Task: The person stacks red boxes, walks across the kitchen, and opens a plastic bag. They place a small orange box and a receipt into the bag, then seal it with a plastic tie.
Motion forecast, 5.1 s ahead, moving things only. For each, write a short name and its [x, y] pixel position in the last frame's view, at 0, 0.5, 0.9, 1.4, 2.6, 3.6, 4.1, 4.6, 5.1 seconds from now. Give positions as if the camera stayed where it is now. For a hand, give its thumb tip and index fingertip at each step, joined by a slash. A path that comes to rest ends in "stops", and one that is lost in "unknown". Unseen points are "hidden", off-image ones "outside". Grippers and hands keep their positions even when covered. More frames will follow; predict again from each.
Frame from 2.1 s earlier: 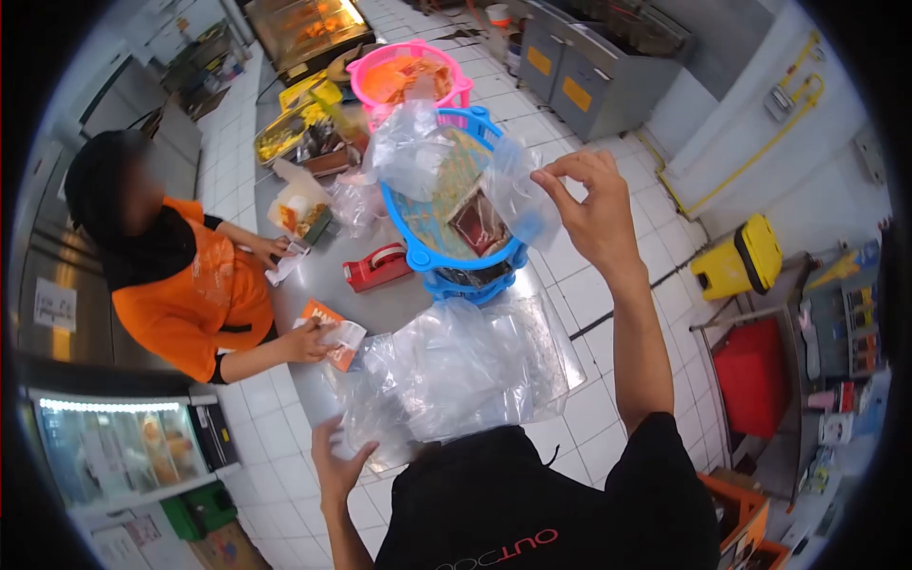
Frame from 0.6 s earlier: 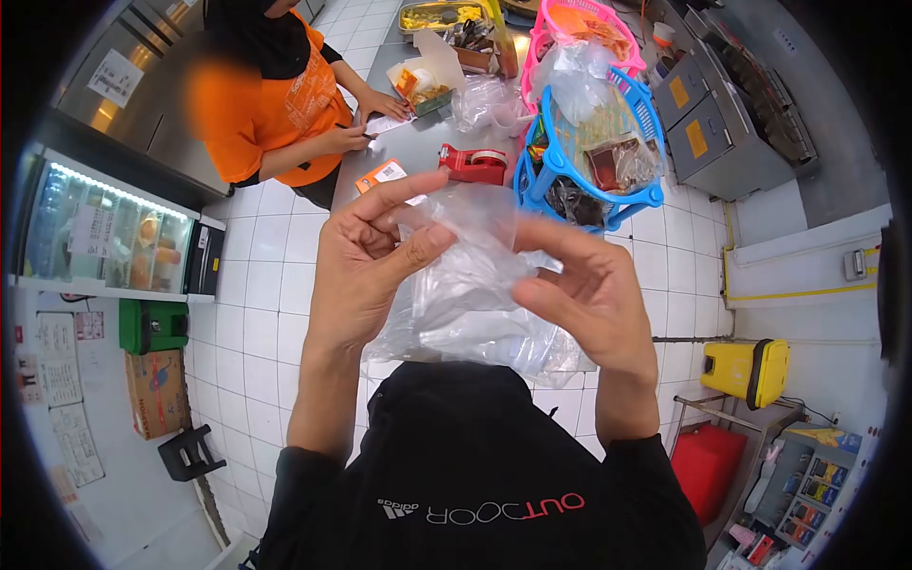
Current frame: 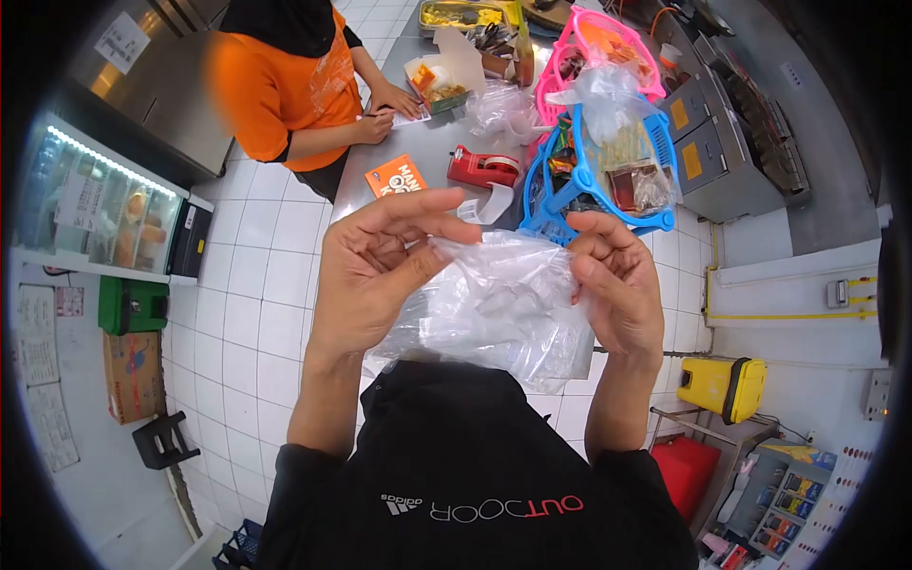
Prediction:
clear plastic carrier bag: [385, 297] [385, 297] [385, 297] [401, 297] [393, 336] [372, 305] [352, 328] [366, 307] [356, 308]
small orange food box: [398, 180] [398, 180] [398, 180] [398, 180] [398, 180] [383, 188] [335, 285] [385, 304] [363, 295]
thin clear plastic glove: [506, 285] [428, 287] [415, 280] [490, 357] [389, 316] hidden hidden hidden hidden
left hand: [453, 250]/[451, 187] [382, 247]/[387, 218] [394, 260]/[397, 239] [359, 326]/[348, 315] [362, 318]/[357, 303] [299, 290]/[297, 297] [292, 303]/[295, 310] [297, 283]/[302, 278] [286, 309]/[270, 285]
right hand: [579, 271]/[573, 212] [460, 308]/[462, 255] [429, 303]/[438, 239] [490, 346]/[477, 351] [373, 311]/[380, 306] [360, 205]/[382, 136] [314, 316]/[327, 255] [373, 330]/[338, 290] [375, 303]/[375, 289]

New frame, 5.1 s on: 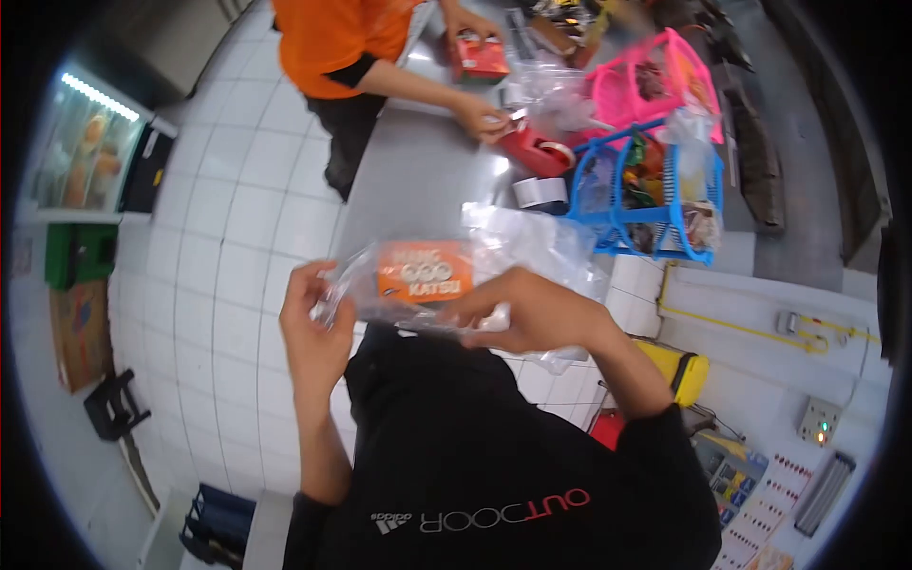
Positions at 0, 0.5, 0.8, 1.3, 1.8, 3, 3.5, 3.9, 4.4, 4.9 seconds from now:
clear plastic carrier bag: [406, 285] [420, 267] [420, 267] [420, 267] [420, 267] [418, 278] [431, 276] [436, 273] [437, 268] [447, 270]
white paper receipt: [540, 192] [552, 205] [629, 350] [628, 410] [560, 434] [550, 328] [438, 289] [401, 277] [389, 280] [405, 264]
left hand: [359, 301]/[334, 265] [432, 349]/[366, 239] [603, 395]/[602, 347] [564, 453]/[563, 434] [553, 451]/[546, 440] [392, 321]/[391, 311] [366, 294]/[363, 280] [424, 334]/[411, 316] [419, 331]/[403, 308] [392, 280]/[361, 266]
right hand: [489, 303]/[485, 284] [550, 221]/[557, 208] [657, 346]/[681, 285] [681, 396]/[695, 342] [617, 418]/[596, 387] [546, 261]/[549, 254] [423, 301]/[417, 283] [392, 260]/[386, 256] [381, 251]/[393, 243] [438, 264]/[434, 242]

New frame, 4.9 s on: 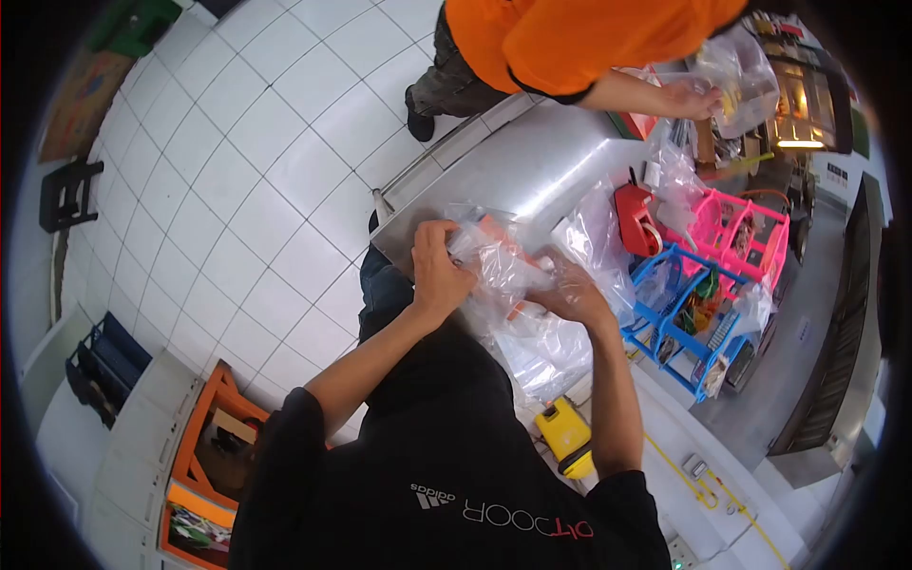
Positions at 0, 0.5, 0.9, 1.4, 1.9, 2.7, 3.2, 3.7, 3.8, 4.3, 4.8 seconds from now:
clear plastic carrier bag: [499, 268] [488, 266] [501, 274] [514, 267] [500, 275] [484, 254] [473, 253] [524, 271] [492, 244] [481, 276] [489, 262]
small orange food box: [499, 256] [506, 273] [536, 310] [494, 256] [503, 251] [515, 261] [528, 287] [569, 334] [539, 305] [544, 315] [545, 314]
white paper receipt: [502, 256] [519, 279] [549, 296] hidden hidden hidden [542, 294] [549, 302] [550, 303] [556, 310] [558, 311]
left hand: [473, 258]/[455, 227] [472, 262]/[464, 233] [548, 347]/[557, 334] [527, 323]/[543, 261] [515, 287]/[526, 269] [540, 305]/[565, 286] [518, 292]/[517, 283] [575, 321]/[579, 296] [538, 313]/[543, 285] [528, 323]/[546, 295] [531, 319]/[535, 303]
right hand: [528, 275]/[535, 252] [558, 368]/[553, 333] [562, 366]/[577, 341] [531, 362]/[521, 355] [551, 309]/[559, 297] [492, 299]/[504, 263] [489, 321]/[512, 296] [566, 382]/[618, 343] [532, 321]/[564, 290] [492, 340]/[508, 318] [510, 311]/[526, 287]

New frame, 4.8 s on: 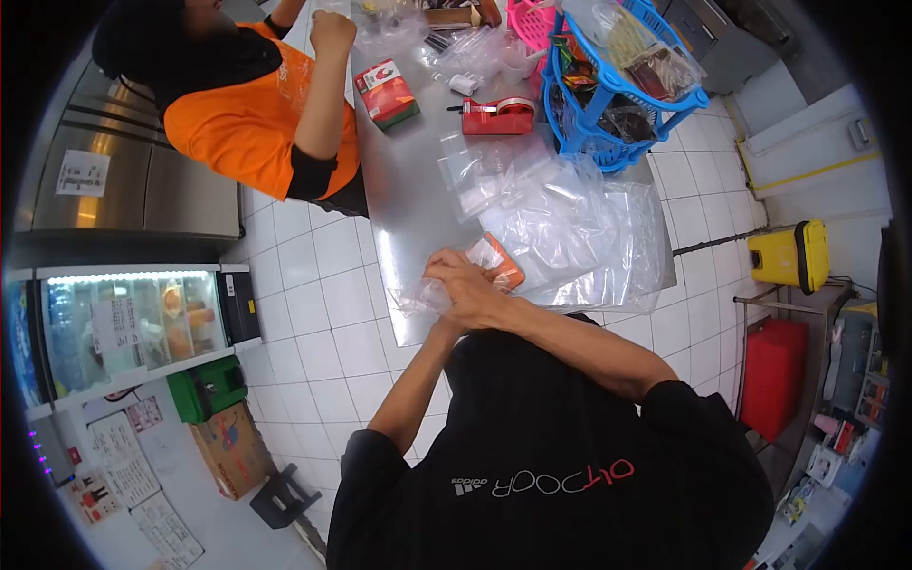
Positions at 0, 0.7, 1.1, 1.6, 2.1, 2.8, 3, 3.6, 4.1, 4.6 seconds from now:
clear plastic carrier bag: [459, 278] [490, 308] [462, 322] [429, 288] [446, 292] [444, 289] [451, 293] [456, 299] [456, 297] [443, 303]
small orange food box: [487, 266] [504, 298] [477, 309] [458, 292] [442, 277] [436, 273] [442, 277] [457, 286] [460, 285] [433, 293]
white paper receipt: [483, 256] hidden hidden hidden [443, 267] [435, 264] [441, 269] [455, 276] [458, 276] [427, 286]
thin white plastic tie: hidden hidden hidden hidden hidden hidden hidden [544, 326] [457, 180] [441, 150]
left hand: [488, 280]/[480, 268] [453, 249]/[461, 268] [467, 321]/[451, 310] [462, 291]/[455, 289] [456, 311]/[452, 296] stops
right hand: [441, 302]/[424, 284] [507, 308]/[517, 271] [467, 297]/[467, 328] [441, 286]/[425, 264] [499, 51]/[498, 43] [526, 33]/[529, 32] [511, 33]/[517, 29] [545, 280]/[548, 285] [467, 156]/[466, 159] [434, 151]/[448, 133]

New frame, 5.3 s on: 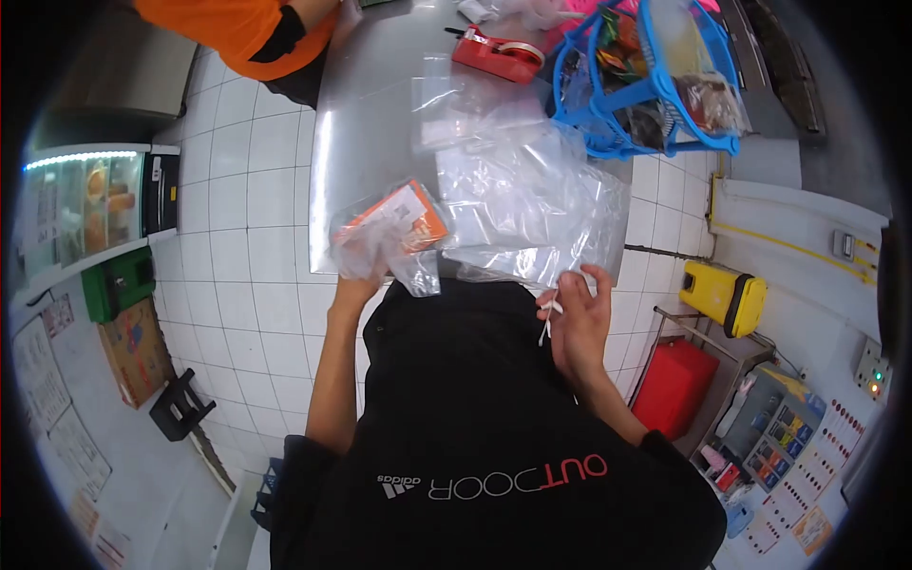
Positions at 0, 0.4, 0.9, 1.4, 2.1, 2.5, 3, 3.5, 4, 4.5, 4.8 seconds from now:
small orange food box: [395, 225] [389, 228] [407, 218] [402, 224] [395, 221] [382, 236] [380, 227] stops
white paper receipt: [395, 215] [390, 217] [404, 211] [401, 214] [393, 214] [372, 231] stops
thin white plastic tie: [547, 321] [524, 291] hidden hidden hidden hidden hidden hidden hidden hidden hidden
left hand: [391, 250]/[389, 230] [379, 256]/[375, 239] [401, 237]/[384, 224] [402, 244]/[387, 231] [414, 243]/[394, 233] [401, 247]/[385, 240] [406, 255]/[390, 233] [398, 251]/[385, 231] stops
right hand: [563, 279]/[578, 265] [518, 278]/[508, 255] [383, 244]/[381, 239] [385, 245]/[380, 236] [398, 242]/[390, 235] [407, 224]/[401, 207] [412, 228]/[408, 218] [400, 227]/[399, 223] stops

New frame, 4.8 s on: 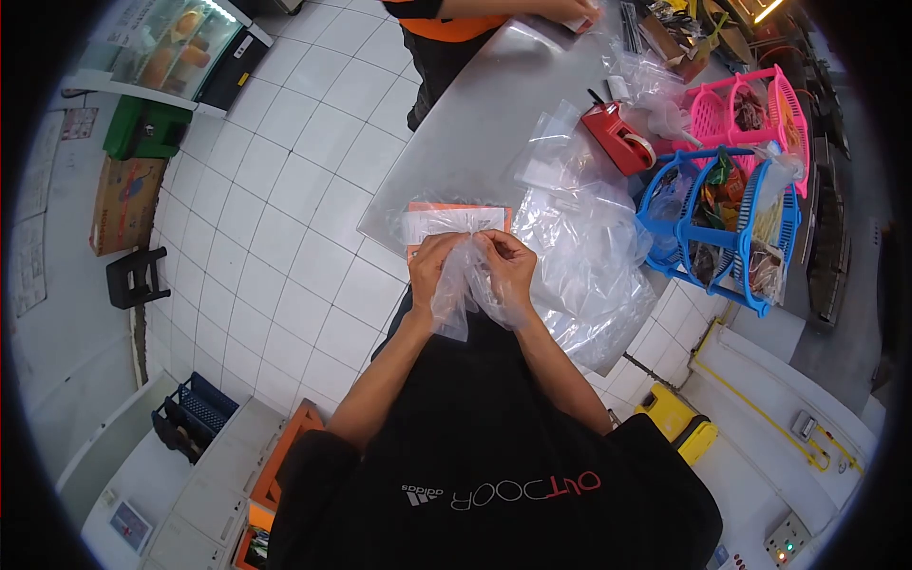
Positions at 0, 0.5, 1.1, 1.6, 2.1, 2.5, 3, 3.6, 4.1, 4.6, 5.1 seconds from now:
right hand: [479, 239]/[478, 235] [479, 241]/[478, 234] [477, 241]/[476, 237] [478, 240]/[476, 235] [476, 248]/[477, 243] [477, 255]/[482, 244] stops

